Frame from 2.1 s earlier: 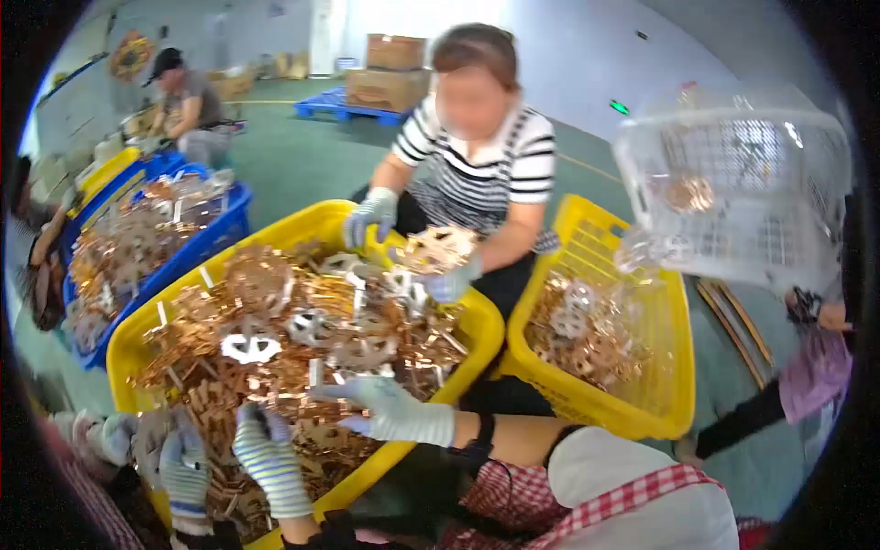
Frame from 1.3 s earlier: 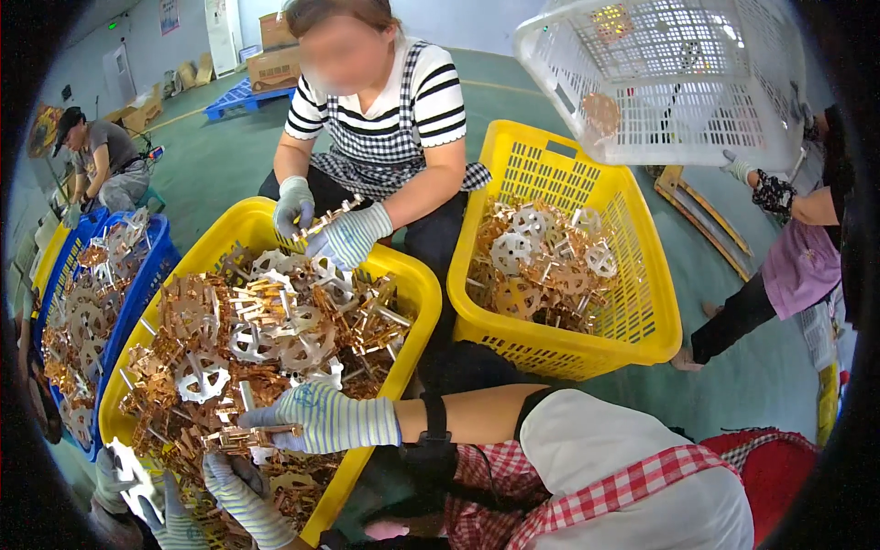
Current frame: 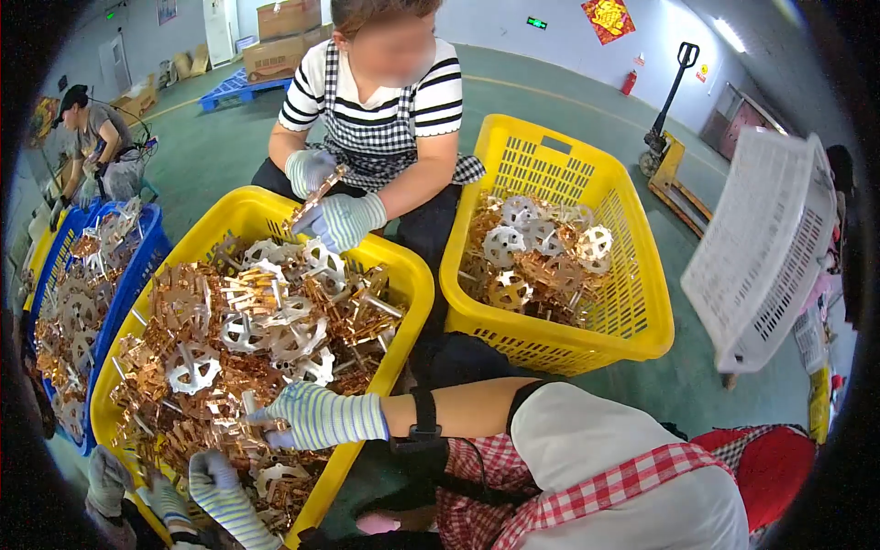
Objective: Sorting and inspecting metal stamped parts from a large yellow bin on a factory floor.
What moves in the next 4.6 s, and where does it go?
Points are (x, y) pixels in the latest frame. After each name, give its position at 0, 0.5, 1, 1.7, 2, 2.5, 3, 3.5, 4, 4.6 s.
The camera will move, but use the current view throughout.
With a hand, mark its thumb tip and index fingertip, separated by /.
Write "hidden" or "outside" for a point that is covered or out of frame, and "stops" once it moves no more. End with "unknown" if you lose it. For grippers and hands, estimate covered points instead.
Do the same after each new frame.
copper stamped disc with pin: (245, 437) (244, 439) (238, 434) (263, 419) (245, 432) (231, 426) (470, 218) hidden hidden hidden
left hand: (215, 458)/(216, 460) (215, 441)/(218, 445) (220, 443)/(221, 446) (269, 432)/(259, 437) (242, 439)/(243, 450) (258, 452)/(263, 471) (246, 463)/(249, 463) (167, 456)/(172, 447) (176, 449)/(168, 439) (203, 433)/(204, 421)
right hand: (273, 424)/(255, 403) (288, 445)/(264, 429) (280, 442)/(251, 421) (287, 435)/(263, 412) (277, 443)/(246, 425) (288, 436)/(239, 399) (496, 227)/(483, 226) (306, 283)/(284, 271) (244, 379)/(239, 383) (234, 359)/(220, 321)

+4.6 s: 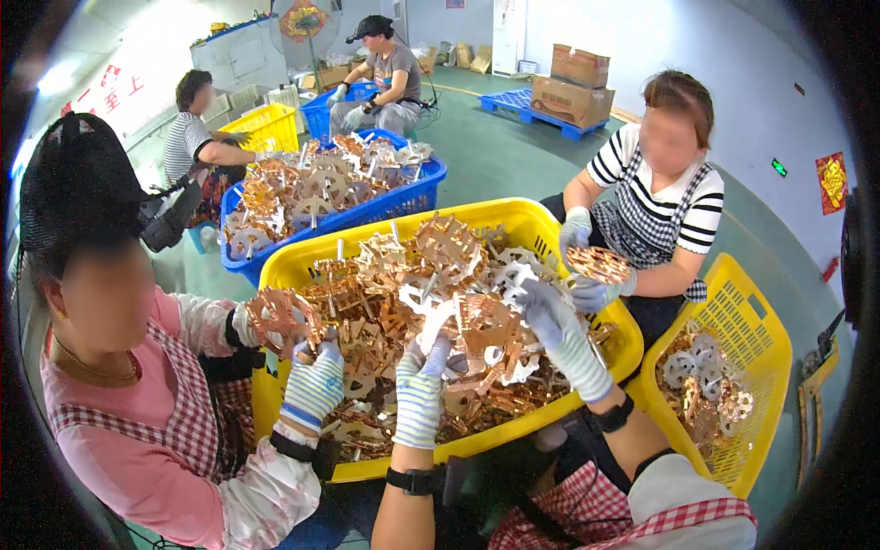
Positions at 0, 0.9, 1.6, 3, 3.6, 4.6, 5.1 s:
copper stamped disc with pin: (478, 327) (495, 345) (493, 354) (531, 314) (499, 353) (566, 288) (526, 322)
left hand: (447, 340)/(446, 334) (462, 339)/(444, 346) (464, 346)/(447, 340) (480, 359)/(475, 360) (467, 340)/(477, 352) (476, 367)/(468, 366) (460, 349)/(470, 361)
right hand: (530, 312)/(527, 283) (509, 372)/(507, 362) (497, 385)/(494, 350) (539, 323)/(546, 319) (511, 355)/(511, 333) (566, 308)/(576, 293) (533, 338)/(538, 319)

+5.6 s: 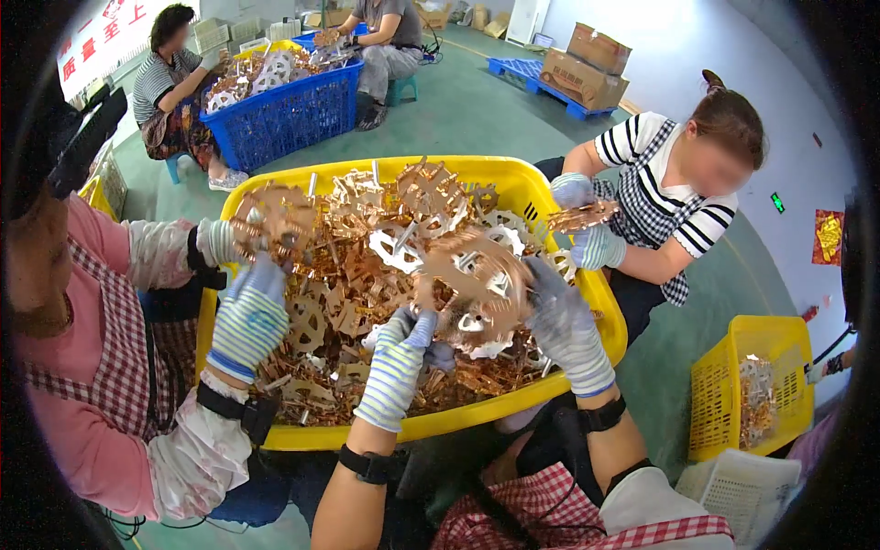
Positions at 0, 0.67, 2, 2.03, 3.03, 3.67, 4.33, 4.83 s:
copper stamped disc with pin: (473, 286) (420, 316) (449, 326) (450, 318) (444, 325) (443, 322) (441, 338) (614, 321)
left hand: (433, 312)/(437, 322) (367, 312)/(356, 298) (422, 310)/(432, 336) (423, 311)/(430, 341) (415, 311)/(412, 332) (439, 318)/(430, 327) (442, 325)/(429, 335) (405, 323)/(402, 313)
right hand: (567, 290)/(529, 269) (454, 350)/(454, 319) (477, 353)/(477, 322) (477, 352)/(476, 324) (478, 335)/(480, 329) (473, 337)/(478, 328) (459, 356)/(460, 338) (650, 372)/(649, 354)

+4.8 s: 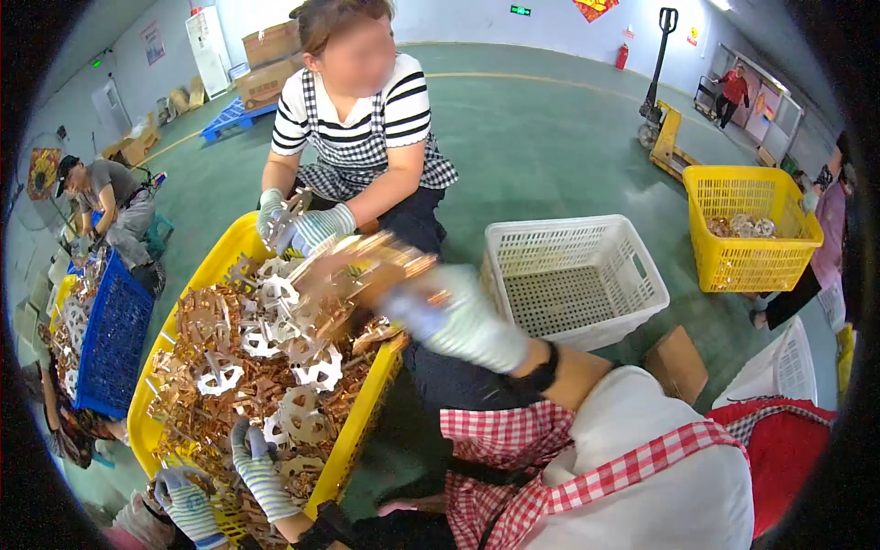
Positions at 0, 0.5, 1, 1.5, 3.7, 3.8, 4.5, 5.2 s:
copper stamped disc with pin: (364, 279) (545, 307) (529, 327) stops
left hand: (248, 427)/(245, 421) (246, 437)/(238, 426) (243, 425)/(234, 415) (251, 423)/(241, 414) (237, 416)/(246, 415) (243, 411)/(250, 412) (225, 425)/(228, 424) (227, 431)/(240, 441)
right hand: (392, 310)/(386, 292) (548, 289)/(543, 291) (313, 308)/(303, 301) (297, 335)/(292, 325) (291, 423)/(264, 398) (294, 425)/(264, 398) (294, 432)/(259, 398) (290, 440)/(266, 418)

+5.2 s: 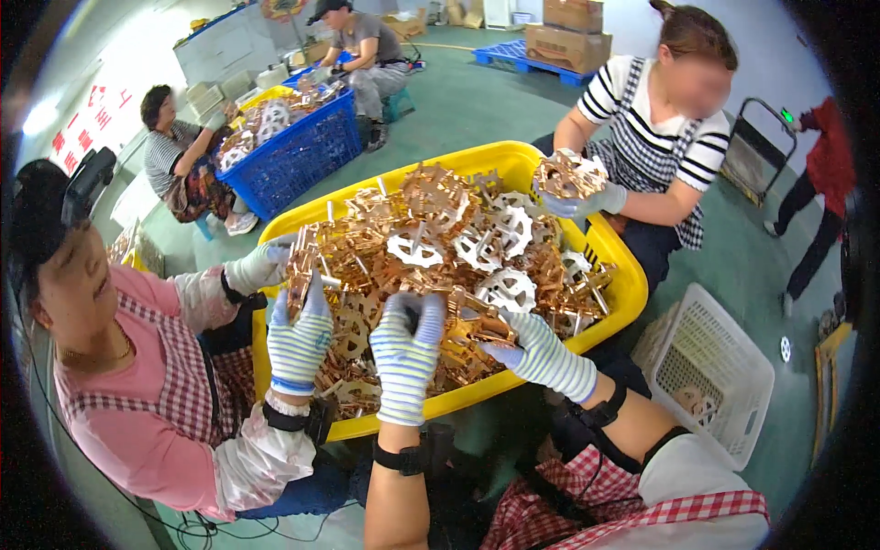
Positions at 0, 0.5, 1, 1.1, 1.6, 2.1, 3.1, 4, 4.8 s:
copper stamped disc with pin: (476, 322) (476, 320) (471, 326) (472, 326) (482, 303) (481, 325) (494, 310) (485, 310) (495, 293)
left hand: (431, 296)/(428, 312) (441, 299)/(437, 307) (429, 301)/(441, 322) (433, 299)/(441, 316) (416, 294)/(428, 304) (435, 292)/(438, 300) (443, 293)/(450, 300) (435, 296)/(436, 303) (455, 305)/(456, 320)
right hand: (486, 345)/(480, 312) (485, 342)/(481, 306) (482, 340)/(477, 307) (483, 343)/(479, 312) (500, 330)/(501, 312) (494, 354)/(504, 324) (502, 333)/(509, 316) (493, 335)/(495, 315) (504, 314)/(512, 300)

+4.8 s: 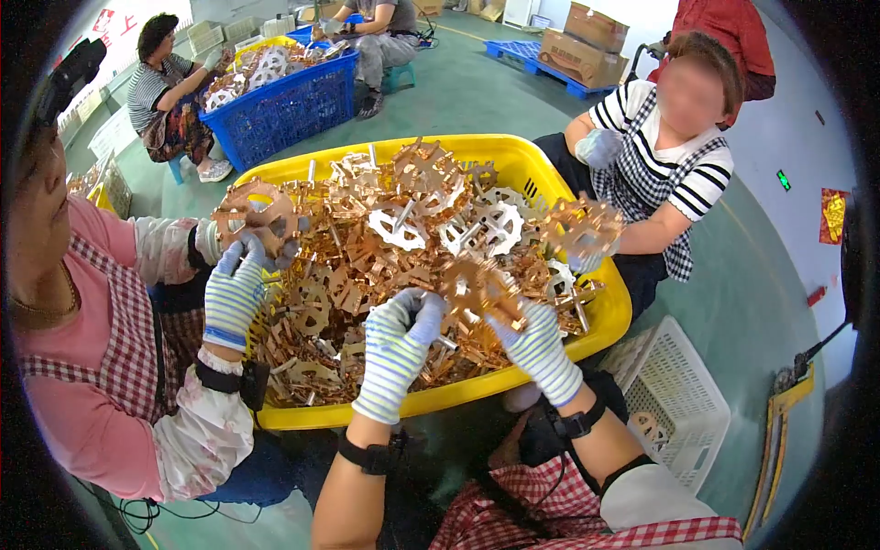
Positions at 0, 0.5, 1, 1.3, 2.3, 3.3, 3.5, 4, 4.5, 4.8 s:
copper stamped disc with pin: (481, 294) (462, 322) (510, 272) (485, 289) (430, 257) (477, 301) (507, 272) (469, 324) (472, 322) (501, 290)
left hand: (442, 303)/(438, 319) (450, 310)/(433, 313) (419, 313)/(397, 306) (441, 299)/(436, 307) (400, 286)/(410, 290) (428, 291)/(419, 303) (406, 292)/(420, 308) (419, 291)/(415, 293) (426, 296)/(419, 305) (430, 306)/(415, 311)
right hand: (488, 319)/(498, 305) (464, 340)/(468, 328) (521, 294)/(524, 281) (499, 328)/(498, 310) (521, 291)/(485, 270) (490, 319)/(498, 299) (516, 292)/(517, 299) (474, 343)/(482, 322) (480, 335)/(486, 314) (509, 301)/(510, 302)

